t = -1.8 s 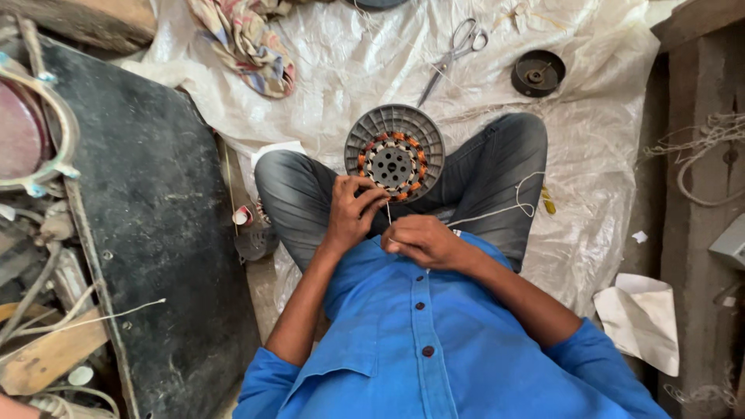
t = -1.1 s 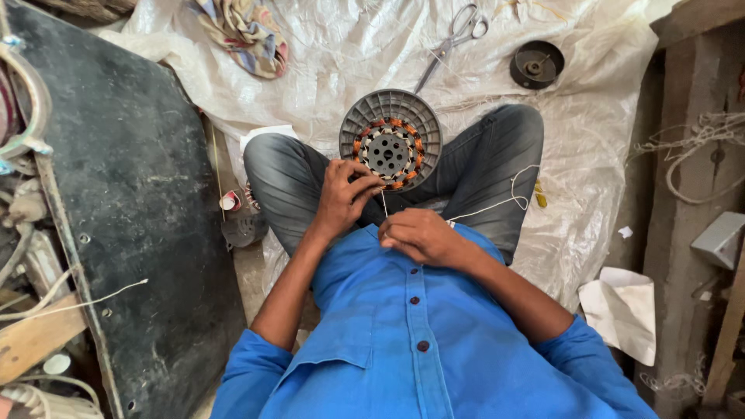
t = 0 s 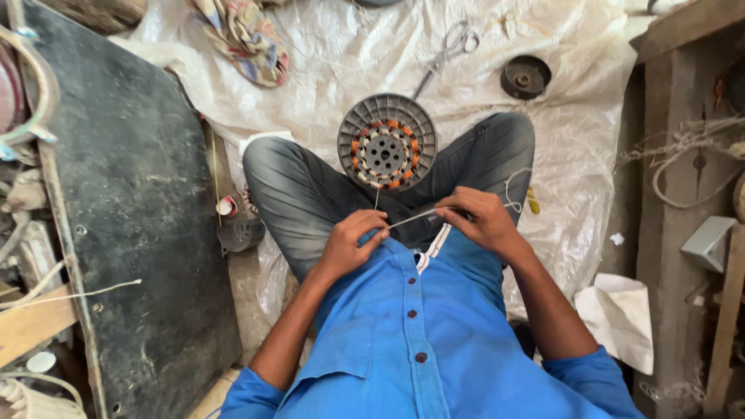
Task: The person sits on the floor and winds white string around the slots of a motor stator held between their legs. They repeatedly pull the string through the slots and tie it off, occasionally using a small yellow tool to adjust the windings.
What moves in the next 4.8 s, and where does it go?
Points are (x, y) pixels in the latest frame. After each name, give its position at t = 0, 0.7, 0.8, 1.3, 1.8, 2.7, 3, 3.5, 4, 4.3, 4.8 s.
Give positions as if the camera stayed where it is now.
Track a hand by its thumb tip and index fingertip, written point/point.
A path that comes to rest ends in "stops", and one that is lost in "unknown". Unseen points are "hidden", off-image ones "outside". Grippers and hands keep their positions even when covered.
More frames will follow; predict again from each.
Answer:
white string: (419, 216) (414, 190) (409, 191) (345, 199) (346, 203) (317, 196) (287, 203) (285, 207) (320, 193) (289, 204) (276, 203)
left hand: (388, 230)/(386, 220) (329, 239)/(325, 225) (339, 238)/(319, 207) (240, 225)/(241, 220) (342, 223)/(354, 212) (297, 188)/(269, 155) (350, 218)/(365, 209) (394, 244)/(390, 211) (303, 188)/(265, 155) (391, 225)/(390, 210) (362, 213)/(350, 191)
right hand: (441, 212)/(441, 207) (490, 157)/(496, 152) (463, 170)/(469, 167) (466, 177)/(467, 171) (439, 213)/(437, 208) (431, 193)/(433, 188) (416, 212)/(416, 203) (396, 231)/(397, 223) (429, 207)/(429, 200) (399, 227)/(396, 214) (419, 202)/(418, 194)

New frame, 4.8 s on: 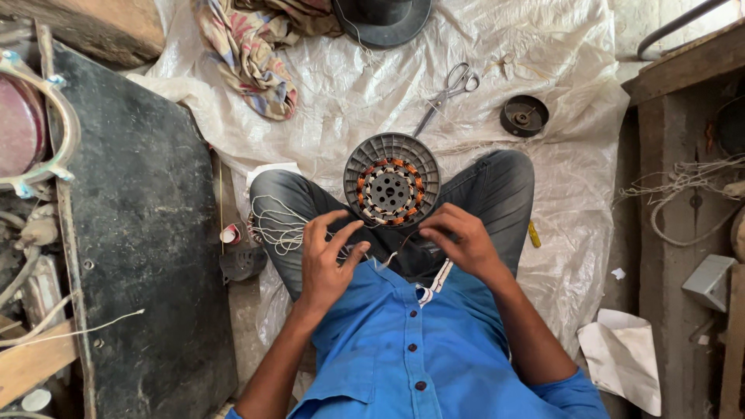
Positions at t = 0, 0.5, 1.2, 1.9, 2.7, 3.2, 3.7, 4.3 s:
white string: (285, 229) (298, 230) (298, 229) (297, 229) (297, 229) (297, 228) (298, 228) (300, 234)
left hand: (368, 243)/(358, 221) (401, 244)/(402, 239) (381, 238)/(392, 236) (374, 229)/(375, 225) (374, 234)/(374, 229) (379, 236)/(374, 226) (377, 236)/(376, 226) (398, 287)/(406, 275)
right hand: (422, 234)/(422, 227) (406, 226)/(409, 215) (403, 235)/(398, 226) (413, 211)/(411, 204) (416, 204)/(414, 204) (404, 204)/(408, 200) (399, 226)/(400, 202) (398, 279)/(381, 264)

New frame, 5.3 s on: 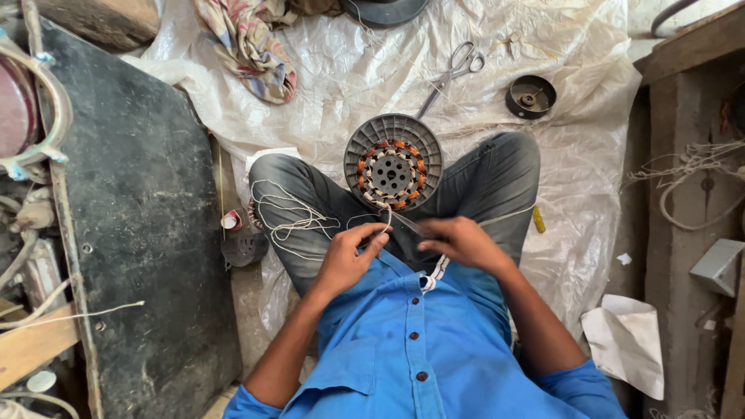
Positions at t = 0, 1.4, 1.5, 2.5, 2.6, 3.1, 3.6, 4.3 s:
white string: (312, 222) (401, 208) (412, 199) (457, 192) (443, 199) (441, 194) (478, 191) (477, 188)
left hand: (387, 237)/(388, 227) (384, 236)/(389, 230) (381, 236)/(386, 230) (389, 252)/(391, 254) (393, 257)/(397, 254) (379, 234)/(385, 221) (383, 208)/(391, 201) (382, 207)/(390, 196)
right hand: (425, 250)/(423, 228) (453, 223)/(446, 220) (513, 197)/(502, 195) (587, 165)/(610, 149) (479, 195)/(487, 173) (491, 185)/(489, 182) (392, 221)/(391, 207) (398, 216)/(400, 208)

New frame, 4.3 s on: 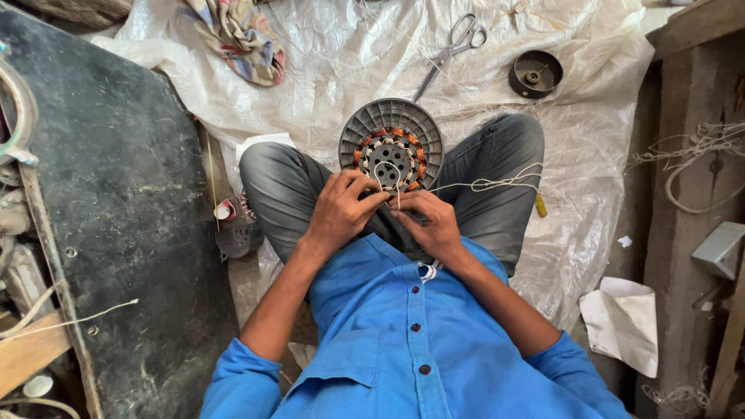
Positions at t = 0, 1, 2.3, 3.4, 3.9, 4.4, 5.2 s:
white string: (477, 184) (480, 187) (481, 188) (481, 188) (486, 199) (488, 202) (487, 206)
right hand: (394, 214)/(396, 206) (389, 188)/(397, 184) (417, 198)/(427, 201) (399, 226)/(411, 210) (397, 233)/(390, 227) (384, 244)/(378, 236) (382, 251)/(379, 241)

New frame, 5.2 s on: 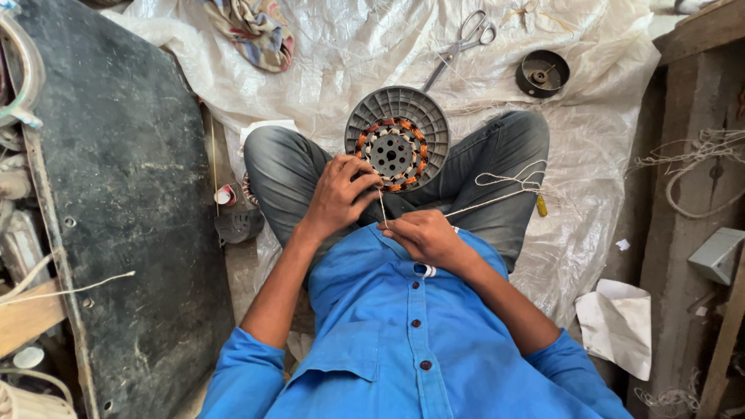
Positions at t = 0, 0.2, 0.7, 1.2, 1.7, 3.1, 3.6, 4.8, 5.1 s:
white string: (491, 198) (493, 196) (499, 200) (492, 197) (387, 193) (306, 182) (329, 204) (277, 202) (284, 200)
left hand: (380, 196)/(380, 182) (383, 233)/(383, 220) (386, 243)/(378, 236) (387, 241)/(378, 222) (288, 219)/(294, 214) (175, 175)/(171, 167) (305, 193)/(316, 188) (383, 225)/(383, 203) (251, 170)/(262, 162)
right hand: (385, 239)/(382, 230) (398, 242)/(394, 232) (428, 242)/(428, 235) (409, 239)/(411, 231) (484, 176)/(489, 172) (465, 185)/(466, 180) (428, 204)/(430, 199) (390, 219)/(391, 213) (444, 198)/(444, 191)

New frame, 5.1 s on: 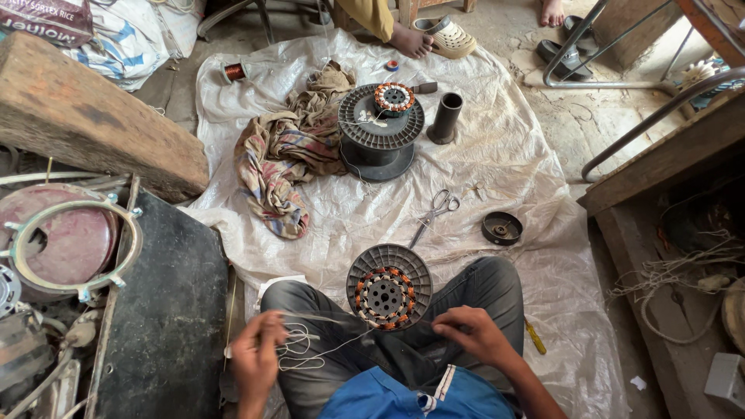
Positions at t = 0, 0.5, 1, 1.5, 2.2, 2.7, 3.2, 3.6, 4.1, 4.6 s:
left hand: (273, 318)/(282, 311) (383, 348)/(378, 341) (381, 357)/(389, 333) (375, 351)/(378, 340) (360, 340)/(364, 330) (365, 359)/(361, 324) (370, 349)/(369, 341) (385, 350)/(386, 345) (389, 357)/(387, 357) (395, 348)/(403, 356)
right hand: (437, 330)/(436, 325) (379, 369)/(370, 329) (379, 365)/(375, 366) (397, 336)/(397, 334) (430, 323)/(425, 330) (419, 341)/(420, 340) (418, 332)/(419, 330) (430, 328)/(426, 317) (435, 307)/(431, 304) (409, 319)/(401, 315)

